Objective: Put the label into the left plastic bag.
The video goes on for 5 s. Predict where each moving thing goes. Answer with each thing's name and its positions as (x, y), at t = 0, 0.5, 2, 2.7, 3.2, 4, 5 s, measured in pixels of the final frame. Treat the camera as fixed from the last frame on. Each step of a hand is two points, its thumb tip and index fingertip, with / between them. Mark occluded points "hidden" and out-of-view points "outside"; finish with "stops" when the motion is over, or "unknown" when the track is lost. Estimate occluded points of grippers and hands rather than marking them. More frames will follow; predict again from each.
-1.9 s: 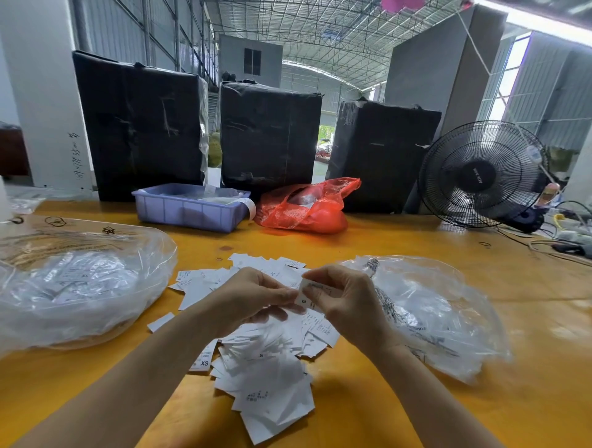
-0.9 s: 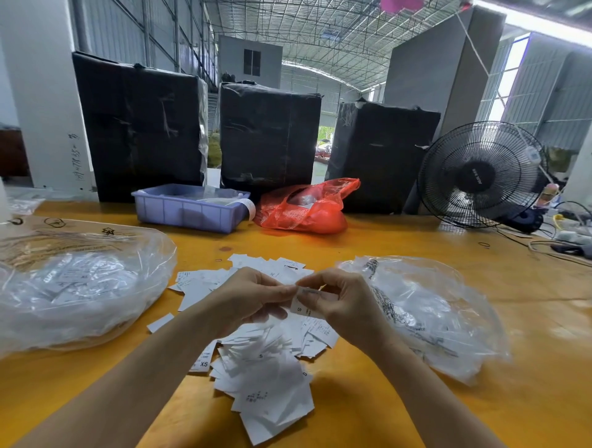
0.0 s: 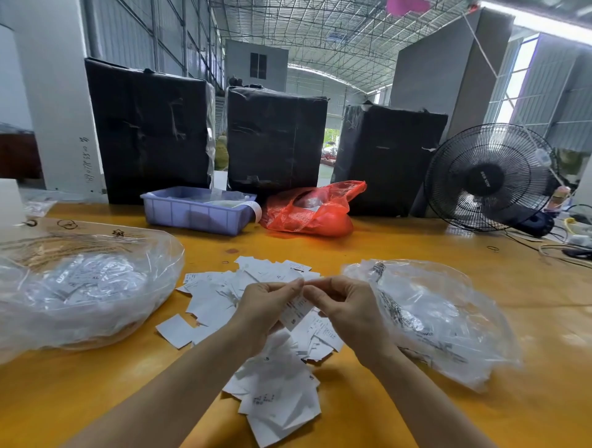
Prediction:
white printed label: (296, 310) (312, 286) (299, 311) (227, 260) hidden hidden hidden
small clear plastic sleeve: (296, 309) (311, 286) (299, 308) (227, 258) hidden hidden hidden
left hand: (305, 279)/(310, 290) (315, 298)/(312, 300) (310, 286)/(313, 298) (224, 255)/(218, 256) (108, 257)/(83, 238) (305, 306)/(303, 305) (303, 298)/(294, 301)
right hand: (302, 287)/(301, 287) (318, 283)/(322, 271) (311, 294)/(310, 295) (416, 283)/(410, 284) (407, 295)/(408, 311) (311, 295)/(317, 294) (309, 330)/(329, 315)

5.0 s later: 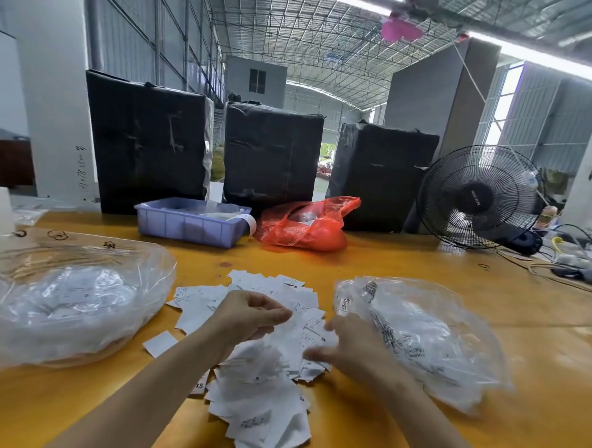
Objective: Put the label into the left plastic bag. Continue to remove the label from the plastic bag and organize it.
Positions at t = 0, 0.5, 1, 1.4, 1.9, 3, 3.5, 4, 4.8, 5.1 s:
white printed label: hidden (304, 331) (313, 315) (318, 296) (311, 298) (317, 292) (311, 300) (318, 293) (305, 314) (307, 322)
left hand: (295, 316)/(286, 318) (289, 319)/(279, 312) (289, 309)/(279, 309) (288, 303)/(286, 306) (297, 314)/(292, 315) (293, 304)/(294, 309) (297, 301)/(300, 309) (297, 303)/(300, 314) (292, 298)/(297, 307) (297, 303)/(299, 314)
right hand: (301, 349)/(321, 333) (311, 339)/(318, 336) (320, 307)/(322, 311) (317, 296)/(314, 293) (302, 296)/(306, 297) (314, 292)/(318, 290) (311, 303)/(313, 298) (317, 296)/(321, 291) (306, 316)/(309, 312) (301, 325)/(306, 302)

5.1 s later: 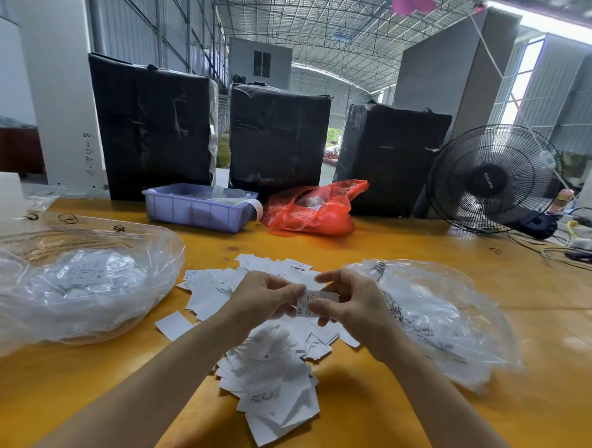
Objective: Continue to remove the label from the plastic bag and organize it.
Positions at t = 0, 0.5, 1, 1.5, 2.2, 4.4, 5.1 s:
white printed label: (315, 303) (312, 296) (303, 298) (297, 296) (299, 309) hidden hidden
left hand: (305, 285)/(307, 295) (304, 286)/(307, 292) (301, 272)/(297, 282) (304, 269)/(305, 279) (300, 275)/(295, 286) (201, 230)/(175, 205) (299, 284)/(295, 289)
right hand: (309, 305)/(313, 283) (316, 293)/(319, 276) (315, 284)/(314, 279) (298, 284)/(304, 279) (301, 300)/(302, 282) (398, 259)/(401, 257) (300, 305)/(306, 291)

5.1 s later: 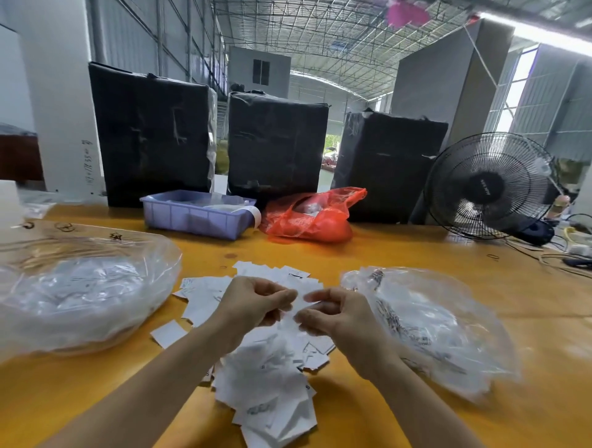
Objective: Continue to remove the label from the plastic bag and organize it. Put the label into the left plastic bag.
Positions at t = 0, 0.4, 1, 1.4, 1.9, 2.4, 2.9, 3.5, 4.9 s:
white printed label: hidden hidden hidden hidden hidden hidden (324, 321) (328, 293) (336, 281)
left hand: (296, 292)/(293, 298) (261, 268)/(262, 279) (247, 273)/(249, 280) (270, 285)/(270, 290) (272, 296)/(276, 290) (278, 308)/(276, 297) (283, 287)/(281, 295) (294, 298)/(290, 301) (304, 306)/(298, 306)
right hand: (297, 314)/(303, 299) (267, 322)/(282, 326) (280, 290)/(278, 295) (429, 314)/(447, 321) (325, 336)/(336, 312) (313, 310)/(322, 320) (321, 315)/(324, 319) (329, 291)/(319, 288) (329, 280)/(334, 267)

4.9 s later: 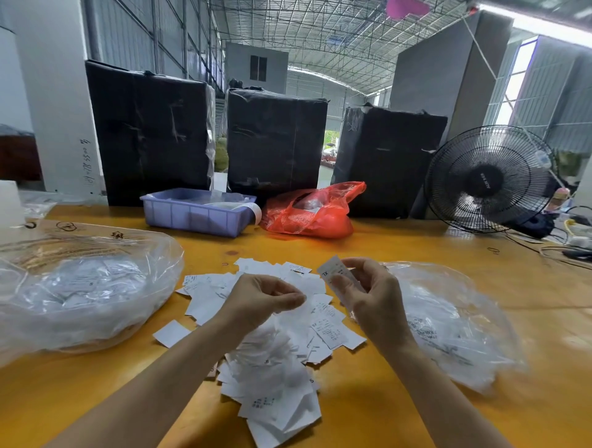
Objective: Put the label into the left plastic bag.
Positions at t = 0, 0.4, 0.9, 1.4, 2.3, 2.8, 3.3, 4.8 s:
white printed label: (338, 275) (324, 285) (321, 295) (315, 318) (322, 298) (318, 314) (312, 326) (299, 312)
small clear plastic sleeve: hidden hidden hidden hidden hidden (297, 310) (306, 325) (299, 310)
left hand: (306, 301)/(301, 301) (309, 304)/(306, 299) (307, 317)/(311, 309) (308, 312)/(305, 313) (305, 303)/(306, 309) (303, 301)/(304, 309) (314, 312)/(314, 312) (311, 282)/(310, 288)
right hand: (331, 274)/(336, 261) (326, 278)/(321, 274) (322, 290)/(315, 285) (306, 308)/(305, 309) (318, 290)/(316, 290) (306, 304)/(308, 300) (304, 317)/(307, 289) (313, 291)/(309, 281)

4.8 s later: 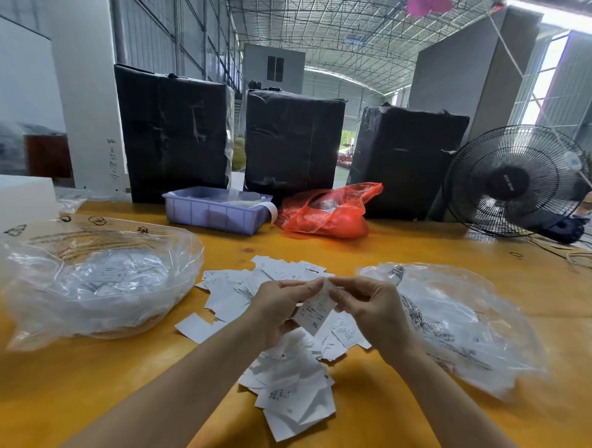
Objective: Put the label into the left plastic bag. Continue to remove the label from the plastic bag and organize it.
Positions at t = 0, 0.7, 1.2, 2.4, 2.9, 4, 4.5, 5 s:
white printed label: (314, 309) (215, 237) hidden hidden hidden hidden hidden hidden
white printed label: hidden hidden hidden hidden hidden hidden (337, 317) (345, 331)
small clear plastic sleeve: (314, 307) (215, 235) hidden hidden hidden hidden hidden hidden
left hand: (327, 280)/(326, 286) (215, 230)/(211, 238) (124, 246)/(114, 246) (319, 280)/(325, 285) (318, 283)/(311, 289) (296, 278)/(292, 273) (311, 276)/(308, 285) (310, 291)/(306, 294)
right hand: (329, 289)/(325, 279) (365, 264)/(362, 258) (412, 308)/(432, 319) (347, 268)/(344, 285) (444, 290)/(466, 289) (326, 315)/(343, 300) (330, 318)/(339, 308) (344, 305)/(343, 304)

